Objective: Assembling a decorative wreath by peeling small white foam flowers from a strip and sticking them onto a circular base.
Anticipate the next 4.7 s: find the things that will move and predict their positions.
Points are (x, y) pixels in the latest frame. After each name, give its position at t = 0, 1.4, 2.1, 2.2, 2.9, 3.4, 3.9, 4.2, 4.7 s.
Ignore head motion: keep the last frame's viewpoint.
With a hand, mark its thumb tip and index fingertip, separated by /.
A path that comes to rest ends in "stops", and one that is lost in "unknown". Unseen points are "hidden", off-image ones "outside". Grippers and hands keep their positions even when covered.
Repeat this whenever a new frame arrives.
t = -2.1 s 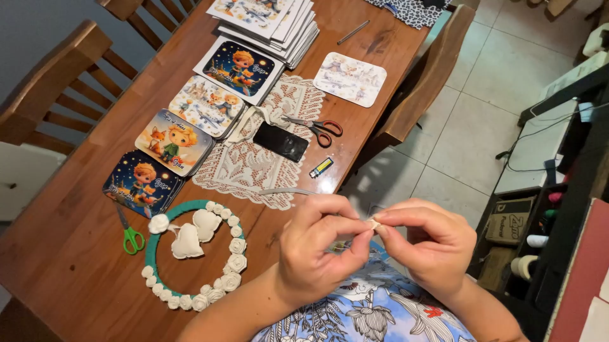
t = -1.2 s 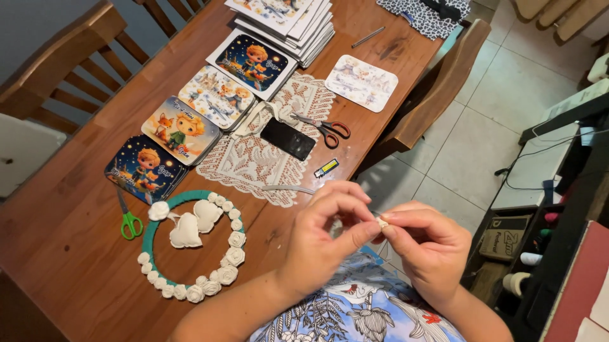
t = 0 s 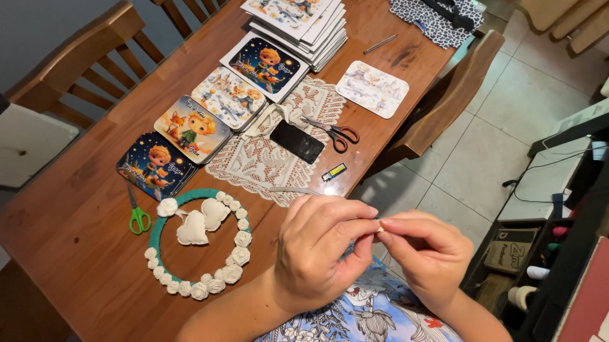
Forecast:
white fabric strip with rolled rose: (380, 228) (369, 225) (368, 221) (368, 222) (361, 227) (366, 227) (369, 230) stops
left hand: (370, 226)/(376, 223) (362, 226)/(357, 231) (359, 223)/(363, 220) (361, 227)/(363, 222) (356, 231)/(357, 222) (355, 228)/(358, 229) (359, 231)/(362, 229) (341, 241)/(360, 231) (351, 244)/(360, 229)
right hand: (381, 235)/(385, 227) (375, 229)/(375, 225) (372, 230)/(376, 225) (372, 229)/(378, 223) (364, 236)/(368, 227) (372, 235)/(374, 228) (375, 234)/(376, 229) (383, 233)/(383, 228) (378, 235)/(377, 233)

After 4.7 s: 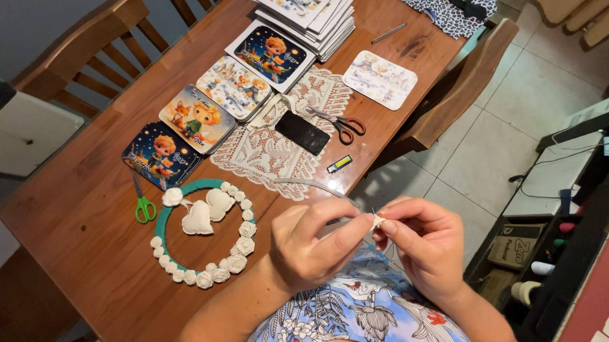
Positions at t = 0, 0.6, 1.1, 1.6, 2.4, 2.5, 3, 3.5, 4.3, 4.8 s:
white fabric strip with rolled rose: (377, 221) (373, 217) (370, 219) (364, 216) (365, 218) (366, 217) (369, 213) (366, 217) stops
left hand: (360, 231)/(369, 216) (364, 220)/(362, 222) (365, 224)/(361, 226) (362, 220)/(357, 224) (365, 223)/(359, 223) (364, 222)/(352, 215) (368, 217)/(360, 213) (356, 219)/(358, 218) (358, 225)/(355, 231) (363, 226)/(353, 226)
right hand: (386, 224)/(384, 221) (382, 223)/(382, 217) (378, 221)/(379, 216) (372, 220)/(370, 215) (374, 220)/(370, 215) (375, 218)/(372, 213) (375, 220)/(376, 213) (370, 229)/(377, 212) (373, 227)/(371, 220) (373, 226)/(371, 219)

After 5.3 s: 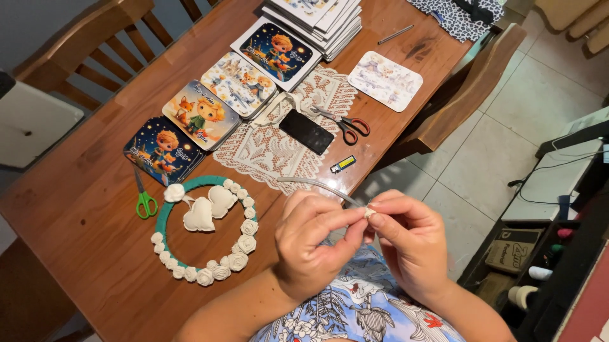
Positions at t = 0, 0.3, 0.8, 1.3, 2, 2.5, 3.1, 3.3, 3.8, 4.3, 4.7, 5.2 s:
white fabric strip with rolled rose: (369, 213) (364, 214) (367, 220) (371, 213) (363, 217) (363, 211) (361, 217) (361, 218) (362, 220) (364, 218) (364, 213) (365, 232)
left hand: (363, 216)/(362, 209) (359, 213)/(359, 209) (372, 228)/(366, 214) (364, 216)/(363, 215) (358, 224)/(355, 224) (355, 214)/(352, 212) (353, 216)/(353, 215) (350, 216)/(353, 217) (352, 221)/(352, 225) (357, 221)/(345, 218) (355, 216)/(354, 216) (357, 237)/(357, 228)
right hand: (373, 220)/(372, 212) (374, 223)/(368, 211) (374, 221)/(375, 214) (380, 218)/(379, 209) (370, 219)/(368, 212) (370, 215)/(369, 211) (363, 227)/(368, 216) (363, 226)/(365, 215) (369, 222)/(370, 215) (369, 225)/(369, 215) (370, 223)/(372, 214) (368, 238)/(374, 233)

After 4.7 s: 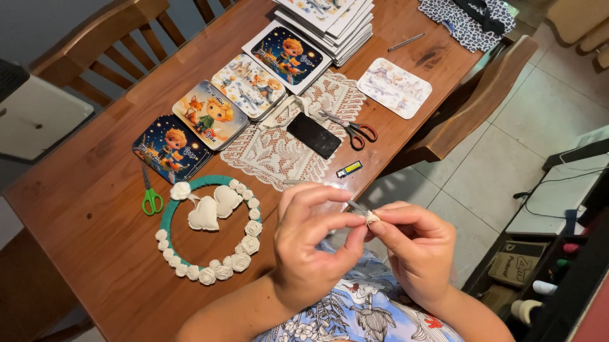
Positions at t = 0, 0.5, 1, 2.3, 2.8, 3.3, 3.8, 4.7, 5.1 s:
white fabric strip with rolled rose: (371, 218) (371, 237) (370, 221) (367, 222) (358, 220) (343, 221) (277, 256) (297, 245) (297, 248)
black and yellow lighter: (349, 169) (349, 169) (349, 169) (349, 169) (349, 169) (349, 169) (347, 178) (376, 230) (374, 229)
left hand: (363, 220)/(362, 219) (365, 241)/(364, 232) (361, 221)/(361, 219) (359, 223)/(364, 221) (362, 225)/(360, 219) (332, 227)/(334, 213) (253, 262)/(258, 255) (276, 250)/(279, 242) (274, 254)/(278, 244)
right hand: (376, 228)/(378, 219) (374, 243)/(380, 238) (371, 235)/(377, 224) (368, 230)/(376, 223) (367, 236)/(369, 224) (393, 194)/(392, 189) (348, 181)/(346, 173) (376, 221)/(371, 237) (373, 219)/(370, 235)

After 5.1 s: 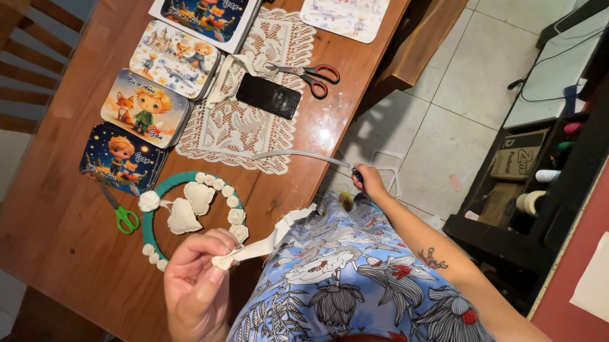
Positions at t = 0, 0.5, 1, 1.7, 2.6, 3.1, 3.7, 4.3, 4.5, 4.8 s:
white fabric strip with rolled rose: (247, 253) (247, 252) (247, 252) (248, 253) (246, 252) (245, 252) (245, 246) (233, 261) (229, 265) (224, 267)
black and yellow lighter: (358, 175) (357, 174) (355, 176) (354, 173) (352, 173) (353, 174) (320, 135) (300, 131) stops
long translucent glue stick: (304, 153) (304, 153) (304, 153) (304, 153) (304, 153) (304, 153) (304, 153) (291, 154) (295, 159) (364, 129)
left hand: (220, 271)/(225, 254) (219, 271)/(225, 256) (221, 270)/(227, 254) (223, 269)/(227, 254) (221, 268)/(226, 254) (220, 268)/(226, 252) (223, 260)/(229, 243) (219, 277)/(220, 259) (212, 280)/(214, 260) (214, 280)/(213, 265)
right hand: (356, 164)/(356, 181) (358, 166)/(354, 181) (357, 168)/(354, 184) (357, 165)/(353, 181) (357, 165)/(352, 182) (358, 164)/(354, 181) (324, 135)/(335, 130) (325, 164)/(329, 154) (322, 170)/(326, 157) (359, 126)/(360, 117)

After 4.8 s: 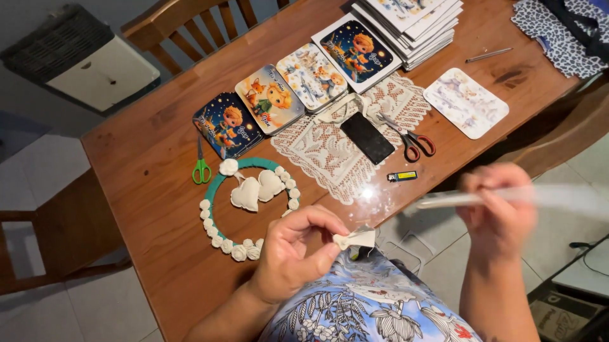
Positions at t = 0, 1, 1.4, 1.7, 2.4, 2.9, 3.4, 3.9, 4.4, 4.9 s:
white fabric strip with rolled rose: (352, 239) (366, 233) (367, 232) (367, 230) (359, 220) (348, 221) (355, 222) (363, 225) (366, 225) (368, 237)
long translucent glue stick: (509, 196) (458, 298) (445, 301) (441, 303) (516, 295) (384, 196) (375, 188) stops
left hand: (339, 245)/(344, 233) (355, 246)/(356, 234) (362, 239)/(362, 231) (364, 235)/(363, 228) (348, 232)/(349, 218) (333, 234)/(334, 222) (342, 232)/(346, 220) (360, 233)/(356, 225) (360, 230)/(360, 226) (366, 248)/(367, 234)
right hand: (485, 194)/(486, 188) (434, 290)/(436, 273) (419, 285)/(416, 278) (419, 302)/(405, 282) (426, 284)/(414, 255) (388, 210)/(409, 209) (397, 216)/(401, 220) (369, 248)/(371, 238) (368, 241)/(378, 233) (371, 242)/(382, 239)

